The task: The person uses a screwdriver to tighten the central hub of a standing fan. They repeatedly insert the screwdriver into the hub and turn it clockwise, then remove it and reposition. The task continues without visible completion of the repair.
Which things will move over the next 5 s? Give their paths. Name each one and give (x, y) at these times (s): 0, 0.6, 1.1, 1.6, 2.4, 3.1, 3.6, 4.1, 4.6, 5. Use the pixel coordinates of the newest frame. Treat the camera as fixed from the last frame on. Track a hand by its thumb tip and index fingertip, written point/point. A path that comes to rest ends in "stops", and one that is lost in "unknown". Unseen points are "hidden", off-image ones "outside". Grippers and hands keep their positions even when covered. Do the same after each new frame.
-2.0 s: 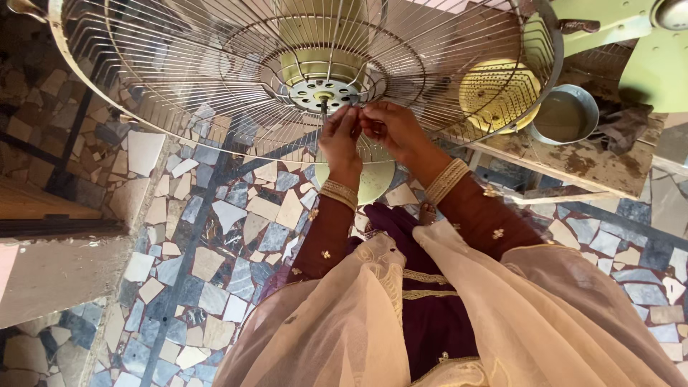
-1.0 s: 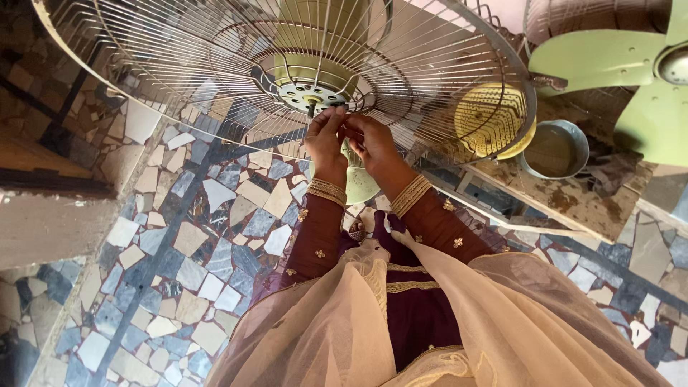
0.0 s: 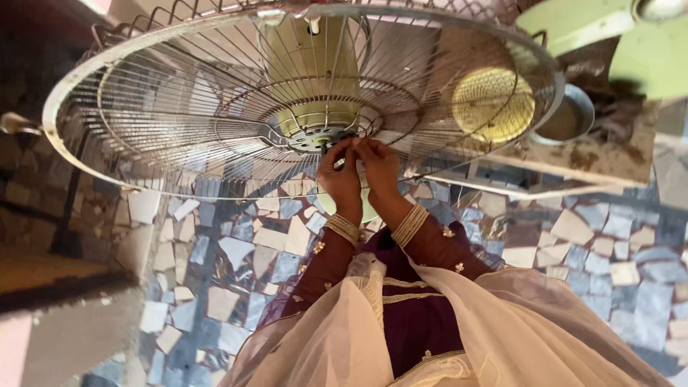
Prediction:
small metal screw: (354, 140) (369, 141) stops
left hand: (352, 148)/(349, 142) (349, 163)/(349, 161) stops
right hand: (358, 141)/(356, 144) (369, 141)/(376, 145) (370, 143)/(376, 147) (372, 143)/(377, 147) (373, 142)/(374, 144) (373, 140)/(371, 145) (382, 143)/(365, 151) (373, 143)/(374, 146) (380, 142)/(364, 152) (375, 143)/(364, 150)

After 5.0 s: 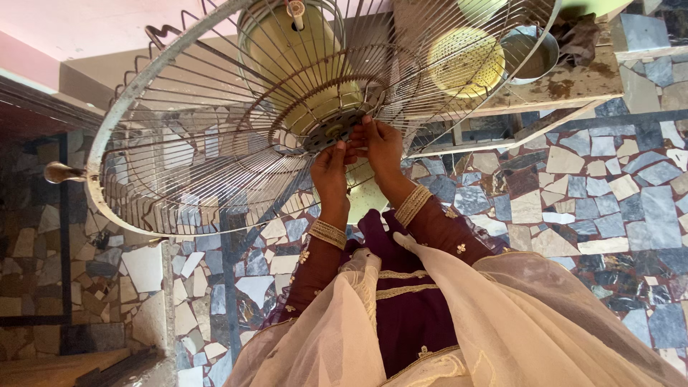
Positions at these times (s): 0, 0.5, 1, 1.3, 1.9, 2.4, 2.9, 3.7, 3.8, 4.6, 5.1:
small metal screw: (364, 118) (365, 115) (357, 128) (357, 129) (358, 125) (354, 130) (358, 125) (352, 125) (352, 126) (355, 132) hidden
left hand: (341, 143)/(348, 147) (341, 142)/(348, 145) (339, 142)/(347, 146) (339, 141)/(347, 146) (336, 145)/(345, 147) (337, 146)/(344, 147) (336, 145)/(344, 148) (336, 146)/(344, 149) (336, 146)/(344, 149) (339, 149)/(349, 152) (431, 163)/(430, 164)
right hand: (365, 117)/(357, 129) (366, 119)/(363, 127) (354, 123)/(366, 121) (357, 129)/(367, 125) (359, 125)/(352, 133) (357, 131)/(358, 129) (362, 123)/(352, 129) (359, 125)/(352, 130) (356, 125)/(352, 129) (363, 130)/(352, 136) (433, 150)/(425, 153)

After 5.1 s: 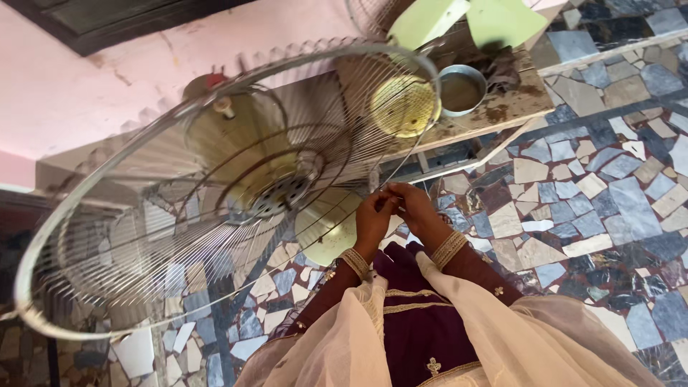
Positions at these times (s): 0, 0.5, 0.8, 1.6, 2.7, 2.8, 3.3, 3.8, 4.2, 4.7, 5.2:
small metal screw: hidden hidden hidden hidden (466, 160) (453, 163) (361, 217) (319, 218) hidden hidden hidden
left hand: (394, 199)/(394, 200) (455, 141)/(455, 139) (434, 127)/(434, 125) (422, 127)/(419, 126) (464, 162)/(469, 168) (449, 165)/(459, 173) (356, 223)/(362, 222) (303, 208)/(305, 208) (298, 207)/(298, 208) stops
right hand: (396, 185)/(390, 189) (449, 143)/(445, 141) (454, 126)/(453, 122) (439, 135)/(437, 126) (473, 159)/(469, 156) (459, 161)/(454, 157) (371, 216)/(363, 207) (331, 230)/(326, 221) (333, 213)/(325, 198) (336, 167)/(332, 178) (332, 164)/(332, 176)

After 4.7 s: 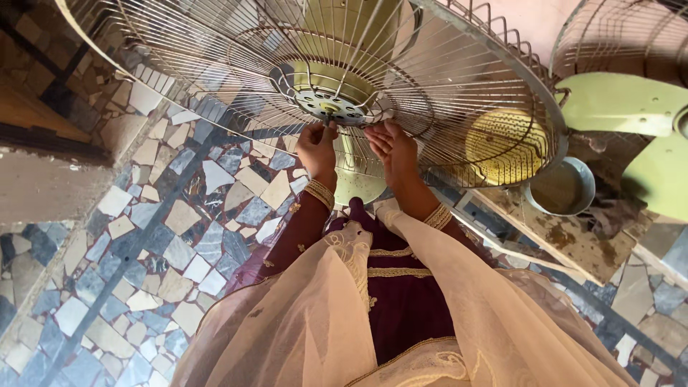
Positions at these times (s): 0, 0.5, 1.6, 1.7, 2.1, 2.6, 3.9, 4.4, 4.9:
left hand: (332, 124)/(328, 126) (333, 123)/(327, 123) (334, 122)/(326, 125) (334, 121)/(324, 123) (334, 134)/(327, 130) (337, 144)/(334, 138) (324, 146)/(330, 147) stops
right hand: (387, 123)/(375, 129) (387, 118)/(377, 127) (386, 125)/(371, 134) (371, 136)/(358, 145) (341, 141)/(341, 139) (345, 147)/(351, 141) (348, 150)/(344, 150) (345, 149)/(343, 146) (347, 148)/(340, 142)

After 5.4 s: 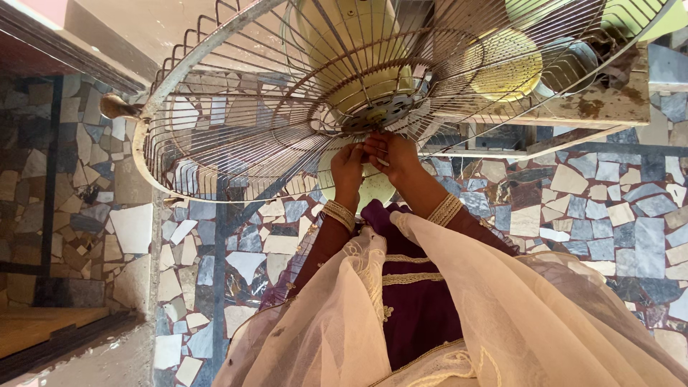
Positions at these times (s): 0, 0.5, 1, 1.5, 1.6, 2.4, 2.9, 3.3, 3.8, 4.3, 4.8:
right hand: (384, 135)/(374, 136) (380, 135)/(371, 137) (380, 131)/(370, 135) (379, 129)/(368, 132) (375, 127)/(370, 132) (379, 129)/(369, 132) (381, 135)/(369, 136) (384, 132)/(371, 136) (377, 127)/(369, 133) (378, 124)/(370, 126) (380, 120)/(371, 127)

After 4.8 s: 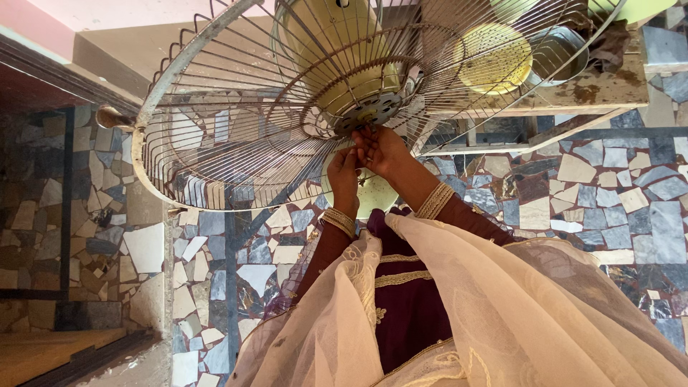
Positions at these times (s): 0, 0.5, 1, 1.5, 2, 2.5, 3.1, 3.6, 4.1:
small metal screw: hidden hidden hidden (432, 90) (432, 90) (460, 98) (504, 111) (508, 146) (396, 169)
left hand: (352, 150)/(358, 148) (355, 155)/(362, 152) (419, 169)/(420, 170) (499, 148)/(494, 139) (490, 121)/(488, 117) (504, 110)/(504, 104) (519, 111)/(515, 108) (518, 124)/(522, 132) (390, 160)/(395, 159)
right hand: (374, 124)/(366, 131) (369, 128)/(358, 135) (428, 169)/(421, 173) (491, 144)/(487, 145) (475, 77)/(475, 78) (461, 88)/(459, 77) (517, 78)/(522, 72) (543, 121)/(542, 114) (403, 159)/(402, 151)

